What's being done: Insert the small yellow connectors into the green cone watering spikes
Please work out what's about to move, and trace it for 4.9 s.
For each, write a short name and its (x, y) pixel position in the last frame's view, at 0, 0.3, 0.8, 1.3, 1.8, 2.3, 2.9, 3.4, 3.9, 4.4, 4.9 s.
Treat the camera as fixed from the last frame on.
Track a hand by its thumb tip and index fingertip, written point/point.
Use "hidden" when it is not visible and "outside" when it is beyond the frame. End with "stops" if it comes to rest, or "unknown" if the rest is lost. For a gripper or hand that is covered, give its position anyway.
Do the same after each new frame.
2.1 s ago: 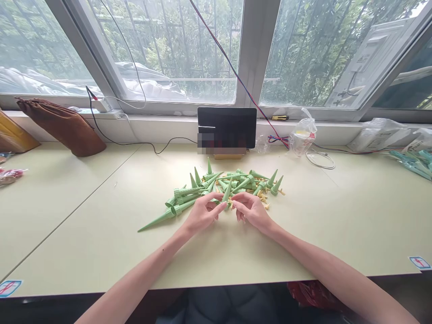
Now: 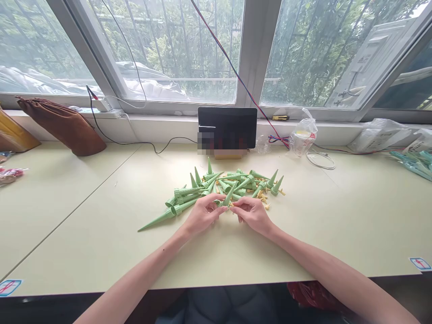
right hand: (231, 209)/(233, 210) (231, 207)/(235, 211) (233, 206)/(236, 211) (234, 203)/(239, 210) (233, 203)/(235, 201) (234, 205)/(230, 203) (235, 205)/(229, 205) (235, 205)/(230, 206) (232, 207)/(231, 209) stops

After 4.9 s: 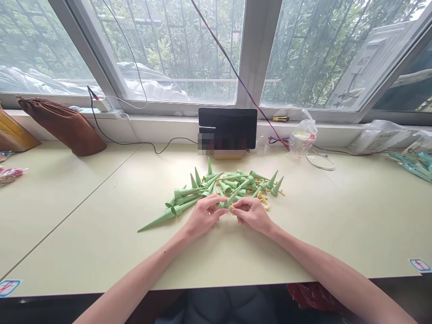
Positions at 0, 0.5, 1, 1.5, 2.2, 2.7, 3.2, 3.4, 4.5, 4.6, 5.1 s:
right hand: (231, 210)/(233, 212) (231, 211)/(235, 213) (232, 210)/(235, 212) (232, 208)/(235, 211) (231, 211)/(231, 204) (232, 211)/(229, 204) (234, 209)/(228, 209) (234, 210)/(228, 211) (230, 212)/(233, 214) stops

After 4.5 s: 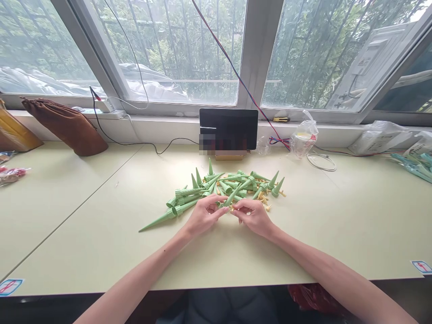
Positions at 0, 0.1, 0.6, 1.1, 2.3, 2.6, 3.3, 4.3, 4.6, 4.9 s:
right hand: (230, 212)/(234, 214) (231, 213)/(235, 214) (232, 212)/(235, 213) (234, 210)/(236, 212) (230, 208)/(230, 210) (232, 206)/(231, 210) (233, 207)/(233, 206) (235, 208)/(240, 216) stops

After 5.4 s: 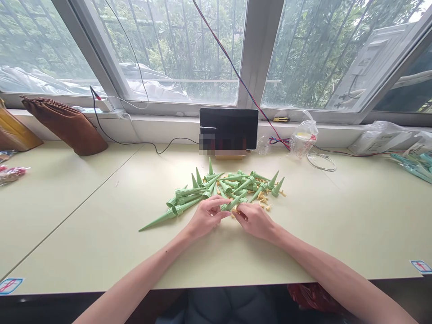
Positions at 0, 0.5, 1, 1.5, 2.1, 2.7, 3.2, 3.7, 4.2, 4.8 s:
green cone watering spike: (235, 202) (236, 203) (236, 204) (236, 203) (236, 203) (236, 203) (234, 199) (229, 194) (230, 196) (231, 200)
left hand: (231, 212)/(235, 204) (231, 212)/(236, 204) (230, 212)/(236, 204) (230, 211)/(237, 203) (231, 212)/(237, 203) (231, 211)/(238, 203) (232, 210)/(234, 202) (230, 204)/(229, 198) (231, 207)/(230, 200) (232, 211)/(232, 202)
right hand: (236, 211)/(240, 220) (236, 212)/(241, 220) (235, 213)/(243, 222) (233, 214)/(241, 222) (234, 213)/(238, 222) (235, 213)/(242, 221) (235, 206)/(238, 219) (233, 210)/(233, 207) (236, 206)/(233, 208) (234, 210)/(236, 215)

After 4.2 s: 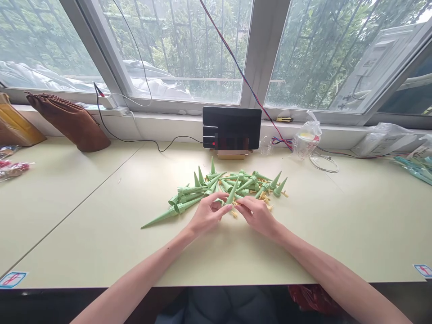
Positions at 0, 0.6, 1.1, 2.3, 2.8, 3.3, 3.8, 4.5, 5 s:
right hand: (238, 206)/(235, 207) (235, 209)/(238, 215) (235, 208)/(241, 216) (238, 201)/(239, 212) (236, 204)/(235, 214) (237, 203)/(237, 215) (237, 205)/(238, 217) (237, 207)/(243, 220) (239, 209)/(244, 218)

